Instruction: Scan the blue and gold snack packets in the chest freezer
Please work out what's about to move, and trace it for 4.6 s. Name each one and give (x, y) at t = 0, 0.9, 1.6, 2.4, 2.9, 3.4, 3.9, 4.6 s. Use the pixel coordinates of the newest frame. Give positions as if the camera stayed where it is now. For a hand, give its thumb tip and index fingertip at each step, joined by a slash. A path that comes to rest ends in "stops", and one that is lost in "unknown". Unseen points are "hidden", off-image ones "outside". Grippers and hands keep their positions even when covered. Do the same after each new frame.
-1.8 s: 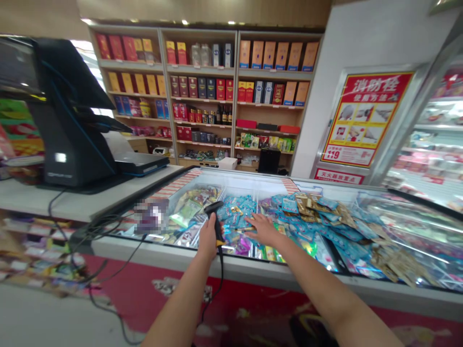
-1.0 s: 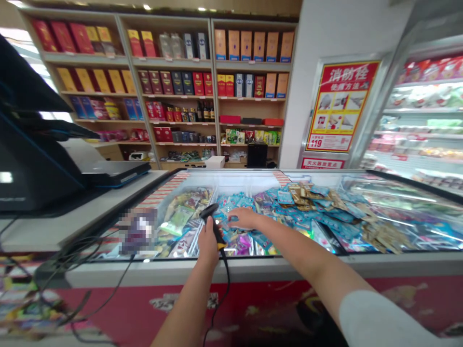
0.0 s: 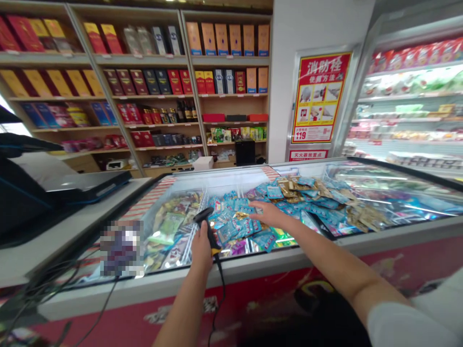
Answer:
black and yellow barcode scanner: (207, 227) (205, 226) (209, 226) (232, 222) stops
blue snack packet: hidden (240, 216) (236, 207) (255, 198) (251, 200) (251, 200) (252, 200) (255, 197)
left hand: (206, 220)/(213, 230) (203, 219)/(209, 227) (208, 220)/(214, 228) (231, 217)/(237, 229) stops
right hand: (250, 217)/(246, 205) (237, 222)/(231, 218) (238, 208)/(237, 201) (257, 203)/(259, 209) (255, 205)/(258, 211) (256, 206)/(258, 211) (257, 206)/(258, 211) (259, 203)/(256, 203)

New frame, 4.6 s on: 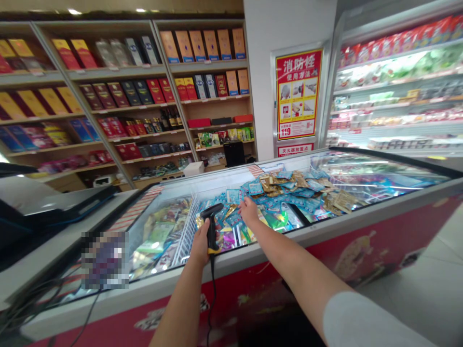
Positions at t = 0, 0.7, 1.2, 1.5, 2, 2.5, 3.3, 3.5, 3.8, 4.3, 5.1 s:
black and yellow barcode scanner: (211, 223) (207, 223) (201, 225) (199, 224) (210, 224) (209, 224) (210, 224) (209, 224) (209, 224) (212, 224) (207, 223)
blue snack packet: (234, 197) (260, 186) (260, 185) (260, 185) (260, 185) (260, 185) (260, 185) (260, 185) (260, 185) (260, 185) hidden
blue snack packet: hidden hidden (216, 225) (214, 224) (230, 202) (232, 202) (232, 203) (232, 203) (231, 203) (232, 202) (259, 180)
left hand: (210, 218)/(217, 228) (205, 218)/(213, 227) (199, 220)/(208, 226) (197, 220)/(206, 226) (208, 219)/(215, 228) (208, 219)/(215, 228) (207, 219)/(214, 228) (208, 219)/(214, 228) (208, 220)/(215, 228) (210, 219)/(218, 229) (205, 220)/(213, 227)
right hand: (241, 202)/(239, 202) (263, 187)/(265, 181) (215, 232)/(213, 219) (219, 235)/(216, 217) (235, 207)/(237, 203) (238, 207)/(239, 202) (237, 207)/(239, 202) (237, 207)/(239, 202) (238, 206)/(239, 202) (237, 207)/(238, 202) (261, 184)/(263, 180)

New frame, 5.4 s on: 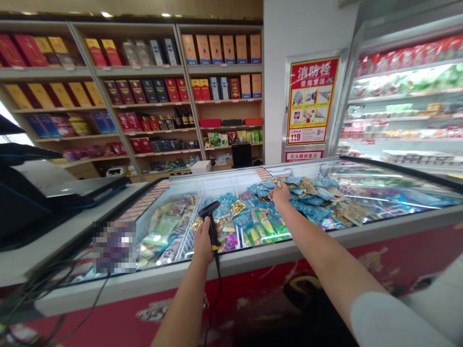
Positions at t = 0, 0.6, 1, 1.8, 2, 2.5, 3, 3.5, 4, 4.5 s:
black and yellow barcode scanner: (211, 221) (198, 222) (201, 221) (219, 220) (225, 220) (229, 220) (229, 220) (228, 220) (221, 219) (220, 219)
gold snack packet: (198, 225) (198, 225) (215, 226) (238, 207) (242, 202) (240, 202) (239, 202) (239, 201) (273, 182) (277, 182)
left hand: (210, 217)/(216, 224) (196, 220)/(203, 224) (199, 219)/(207, 225) (218, 214)/(224, 223) (223, 215)/(229, 223) (227, 217)/(233, 227) (228, 218)/(233, 227) (227, 217)/(232, 227) (220, 217)/(226, 224) (220, 217)/(226, 224)
right hand: (274, 187)/(276, 181) (214, 230)/(218, 222) (224, 232)/(227, 220) (246, 207)/(245, 201) (246, 207)/(245, 200) (247, 209)/(245, 205) (248, 209)/(244, 205) (247, 209)/(244, 206) (272, 186)/(274, 183) (260, 190)/(259, 190)

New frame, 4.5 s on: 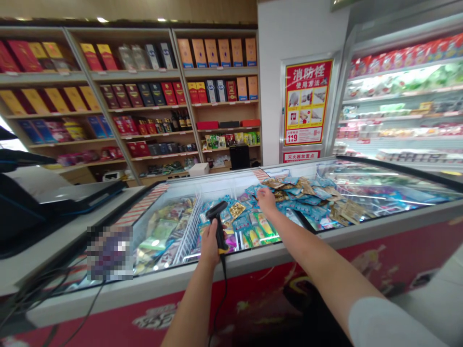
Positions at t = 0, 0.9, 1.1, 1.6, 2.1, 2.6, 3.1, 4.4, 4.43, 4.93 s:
gold snack packet: (237, 209) (237, 210) (237, 210) (243, 202) (245, 193) (246, 193) (238, 203) (240, 203) (240, 203) (268, 182)
right hand: (258, 192)/(257, 191) (241, 207)/(242, 210) (243, 206)/(243, 209) (252, 197)/(251, 196) (245, 204)/(245, 205) (247, 205)/(245, 201) (244, 209)/(244, 205) (246, 208)/(246, 202) (246, 208)/(246, 202) (271, 187)/(273, 184)

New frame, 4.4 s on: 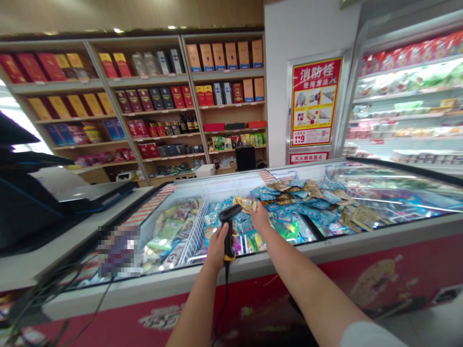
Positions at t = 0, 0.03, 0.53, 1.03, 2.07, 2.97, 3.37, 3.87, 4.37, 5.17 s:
gold snack packet: (245, 204) (245, 204) (274, 183) (278, 186) stops
blue snack packet: hidden hidden hidden hidden (239, 210) (244, 219) (247, 214) (252, 211) (251, 211) (253, 207)
right hand: (251, 210)/(251, 204) (251, 210)/(251, 204) (276, 189)/(279, 186) (278, 191)/(280, 187) (241, 216)/(248, 210) (246, 229)/(247, 214) (247, 226)/(250, 207) (256, 216)/(255, 204) (256, 216)/(256, 208) (256, 215)/(256, 208)

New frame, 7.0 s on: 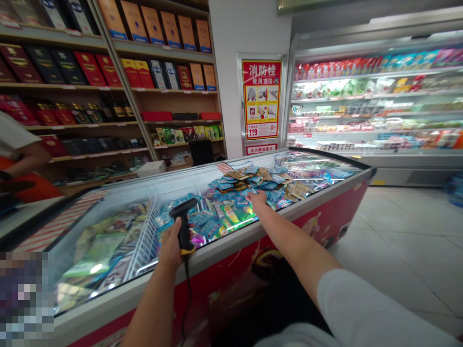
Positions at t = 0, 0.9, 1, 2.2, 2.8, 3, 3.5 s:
blue snack packet: hidden (201, 215) (203, 215) (217, 203) (214, 203) stops
right hand: (248, 192)/(255, 188) (196, 228)/(210, 210) (201, 228)/(210, 207) (225, 202)/(223, 202) (222, 205)/(220, 201) (222, 207)/(220, 200) (221, 206)/(220, 204)

